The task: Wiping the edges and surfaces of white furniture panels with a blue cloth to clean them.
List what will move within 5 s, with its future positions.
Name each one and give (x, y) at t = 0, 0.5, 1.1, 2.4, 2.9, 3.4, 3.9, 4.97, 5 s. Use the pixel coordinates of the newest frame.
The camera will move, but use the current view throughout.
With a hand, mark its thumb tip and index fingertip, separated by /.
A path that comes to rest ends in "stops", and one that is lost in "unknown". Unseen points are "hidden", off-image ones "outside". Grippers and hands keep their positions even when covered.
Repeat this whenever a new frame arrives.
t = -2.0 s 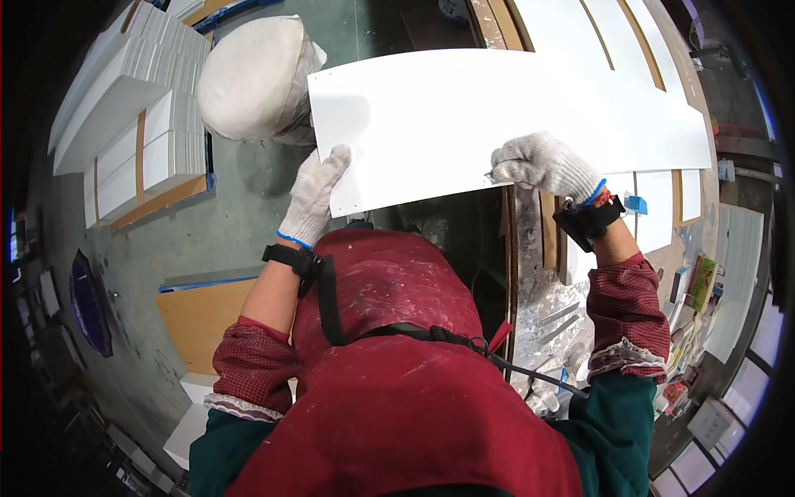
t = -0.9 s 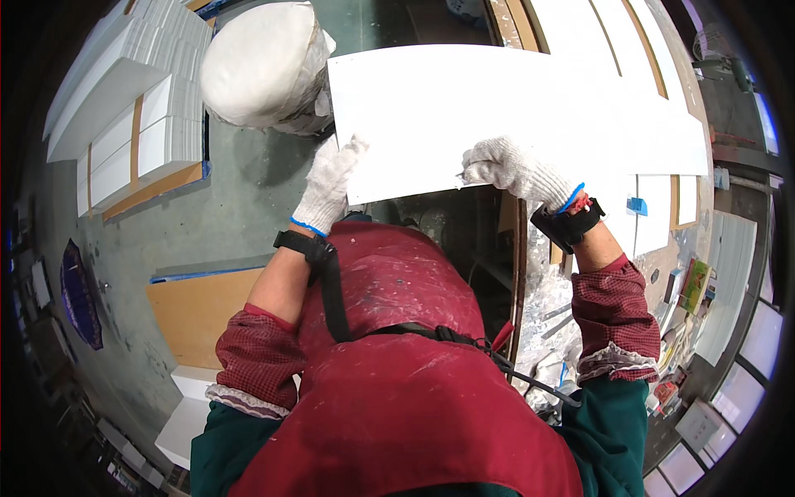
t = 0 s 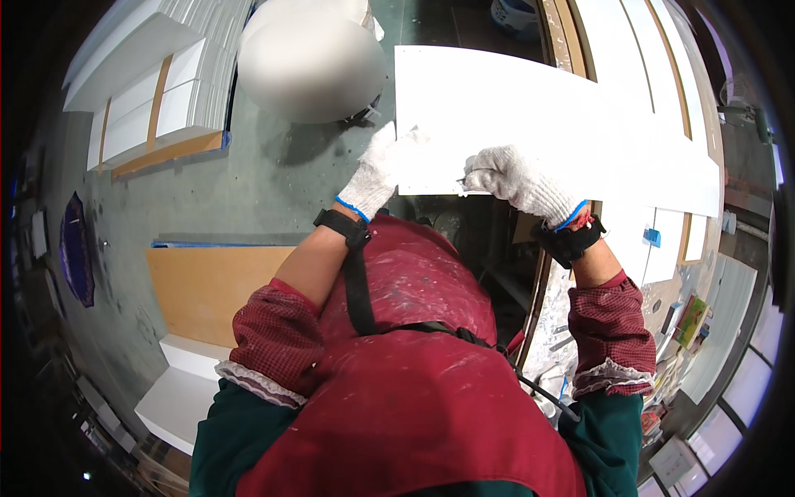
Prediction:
long white furniture panel: (571, 134) (583, 133) (593, 134) (592, 143) (577, 150) (610, 122) (619, 139) stops
small metal scraper blade: (462, 184) (461, 184) (492, 182) (472, 268) (467, 393) (434, 368) (412, 350) stops
left hand: (408, 131)/(425, 125) (441, 137)/(446, 127) (458, 127)/(462, 119) (454, 137)/(465, 136) (441, 152)/(445, 153) (427, 121)/(431, 129) (451, 135)/(448, 133) (452, 140)/(449, 138) (454, 142)/(451, 141)
right hand: (476, 176)/(468, 174) (477, 178)/(467, 176) (509, 172)/(504, 182) (491, 271)/(482, 278) (456, 398)/(470, 396) (421, 359)/(423, 356) (395, 350)/(412, 352) (407, 357)/(405, 356) (406, 358)/(405, 357)

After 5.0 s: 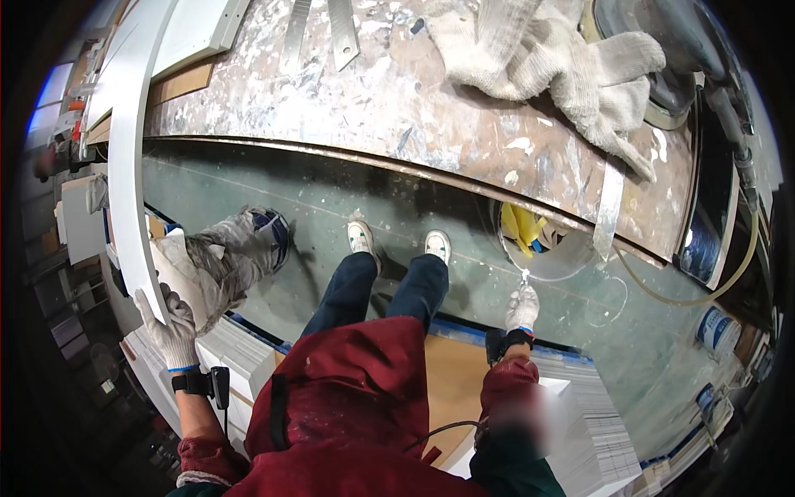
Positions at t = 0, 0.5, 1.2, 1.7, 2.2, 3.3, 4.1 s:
long white furniture panel: (129, 106) (130, 108) (126, 112) (135, 106) (141, 139) (120, 157) (125, 166)
small metal scraper blade: (524, 278) (532, 273) (515, 277) (503, 281) (429, 249) (146, 185) (154, 239)
left hand: (138, 292)/(152, 277) (137, 292)/(153, 283) (136, 294)/(153, 288) (140, 287)/(155, 278) (161, 291)/(177, 269) (171, 281)/(195, 252) (173, 283)/(194, 254)
right hand: (526, 285)/(524, 285) (521, 291)/(533, 278) (508, 294)/(512, 296) (510, 284)/(508, 280) (447, 260)/(434, 251) (139, 189)/(147, 173) (151, 244)/(144, 229)

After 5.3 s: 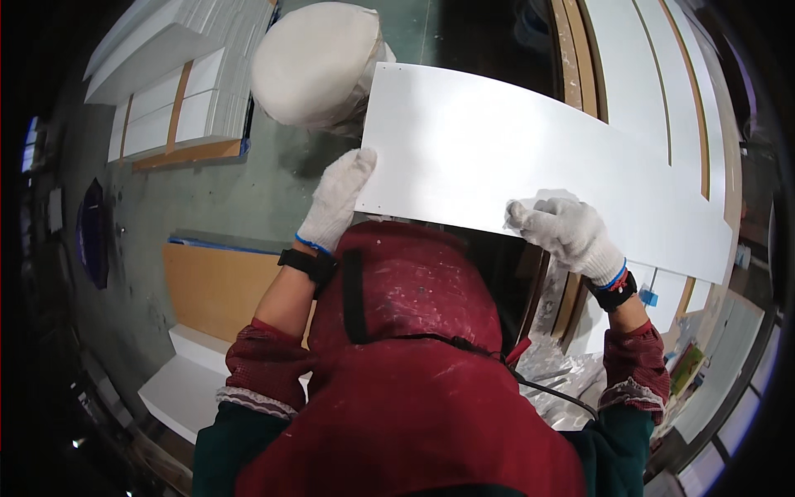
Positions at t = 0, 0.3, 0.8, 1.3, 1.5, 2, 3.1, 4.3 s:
long white furniture panel: (559, 168) (562, 162) (561, 171) (561, 172) (558, 171) (561, 171) (536, 171) (530, 157)
small metal scraper blade: (511, 219) (491, 220) (455, 209) (490, 222) (483, 218) (451, 213) (385, 203) (396, 207)
left hand: (368, 150)/(386, 168) (368, 152)/(384, 164) (375, 152)/(391, 171) (374, 153)/(387, 168) (374, 150)/(388, 169) (378, 152)/(392, 168) (388, 149)/(385, 174) (391, 150)/(401, 172)
right hand: (520, 210)/(529, 235) (500, 217)/(527, 236) (468, 199)/(489, 225) (506, 229)/(521, 231) (494, 228)/(515, 228) (469, 220)/(466, 213) (416, 208)/(392, 196) (423, 215)/(403, 203)

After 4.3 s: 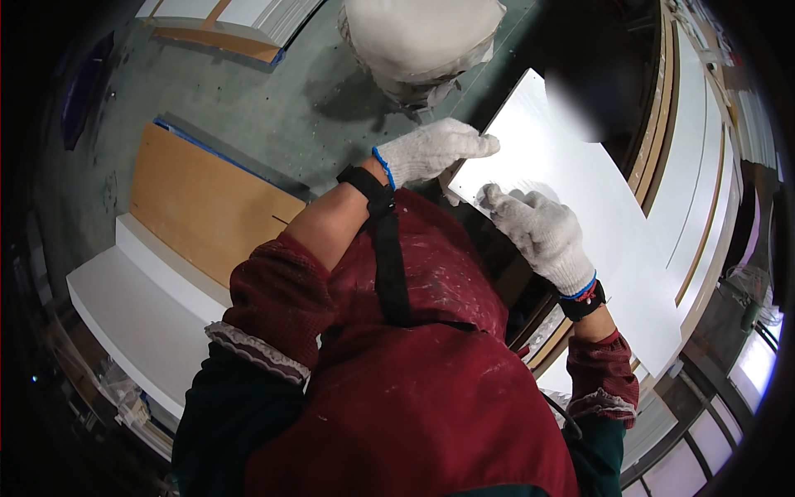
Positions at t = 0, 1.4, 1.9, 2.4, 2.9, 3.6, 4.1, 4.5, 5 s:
long white furniture panel: (602, 217) (612, 236) (599, 262) (590, 268) (584, 260) stops
small metal scraper blade: (482, 198) (486, 257) (456, 276) (440, 276) (444, 267) (444, 267) (438, 281) (429, 266) (457, 273)
left hand: (492, 143)/(483, 166) (500, 178)/(476, 202) (473, 196)/(459, 219) (466, 212)/(452, 230) (467, 216)/(447, 236) (465, 216)/(450, 233) (468, 220)/(450, 232) (462, 214)/(450, 228) (463, 215)/(451, 231)
right hand: (503, 218)/(492, 199) (498, 269)/(474, 273) (448, 294)/(473, 274) (428, 292)/(453, 276) (428, 282)/(445, 266) (427, 286)/(445, 267) (432, 301)/(449, 284) (423, 289)/(436, 270) (445, 288)/(468, 272)

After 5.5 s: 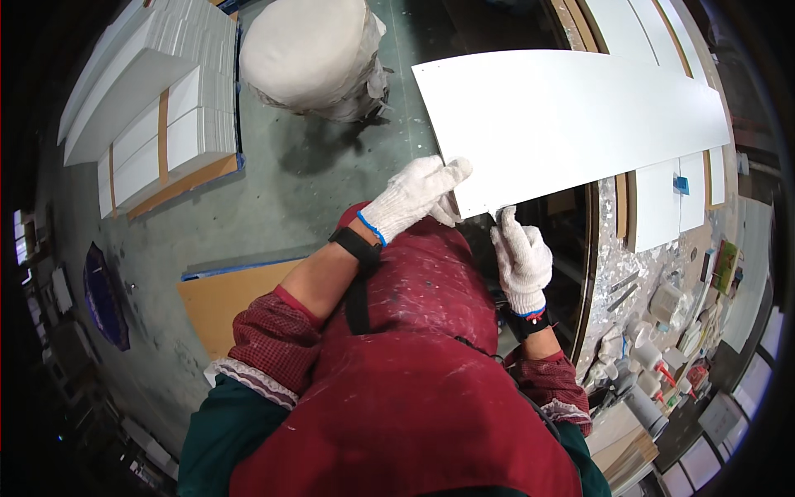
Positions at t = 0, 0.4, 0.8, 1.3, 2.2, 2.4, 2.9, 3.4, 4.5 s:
long white furniture panel: (584, 118) (584, 118) (599, 128) (599, 144) (596, 146) (597, 148) (594, 147) (596, 145) (628, 156)
small metal scraper blade: (497, 216) (508, 221) (534, 228) (537, 256) (510, 267) (502, 273) (532, 269) (472, 277) (518, 315)
left hand: (463, 161)/(467, 179) (464, 163)/(463, 184) (490, 199)/(482, 221) (499, 238)/(493, 247) (498, 235)/(493, 249) (497, 236)/(491, 249) (495, 238)/(488, 249) (496, 232)/(490, 246) (499, 259)/(546, 242)
right hand: (495, 234)/(503, 207) (506, 239)/(519, 217) (528, 245)/(548, 227) (525, 270)/(552, 257) (488, 279)/(522, 266) (481, 287)/(515, 272) (515, 283)/(547, 273) (461, 302)/(481, 279) (513, 332)/(528, 316)

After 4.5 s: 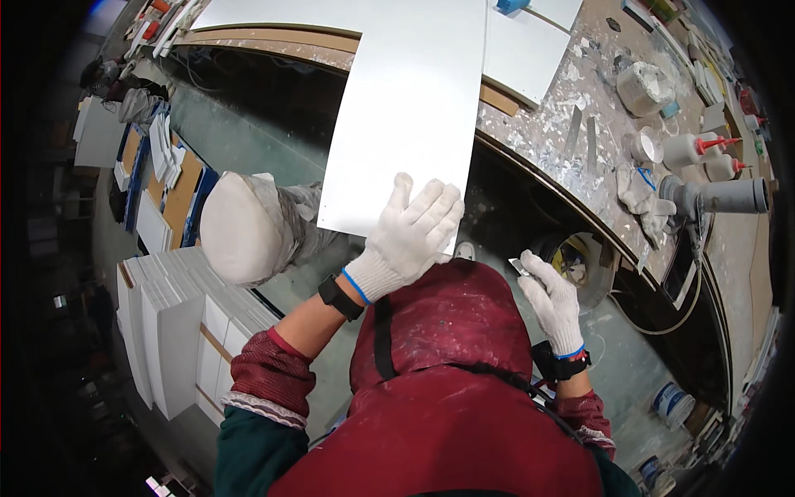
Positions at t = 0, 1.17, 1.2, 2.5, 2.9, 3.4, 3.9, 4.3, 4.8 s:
long white furniture panel: (416, 75) (413, 61) (413, 61) (406, 81) (410, 83) (418, 73) (432, 85) (419, 91) (415, 92)
small metal scraper blade: (518, 266) (579, 204) (582, 194) (595, 186) stops
left hand: (444, 250)/(456, 202) (453, 302)/(450, 289) (450, 302)/(444, 287) (361, 199)/(371, 193) (369, 201)/(375, 194) (386, 141)/(367, 87) (438, 88)/(426, 45) (449, 59)/(439, 34) (444, 67)/(435, 39)
right hand: (524, 283)/(527, 257) (577, 227)/(585, 203) (581, 216)/(591, 192) (464, 249)/(462, 251) (477, 209)/(476, 222) (474, 239)/(481, 226) (479, 189)/(481, 192) (477, 225)/(486, 216) (478, 217)/(487, 214)

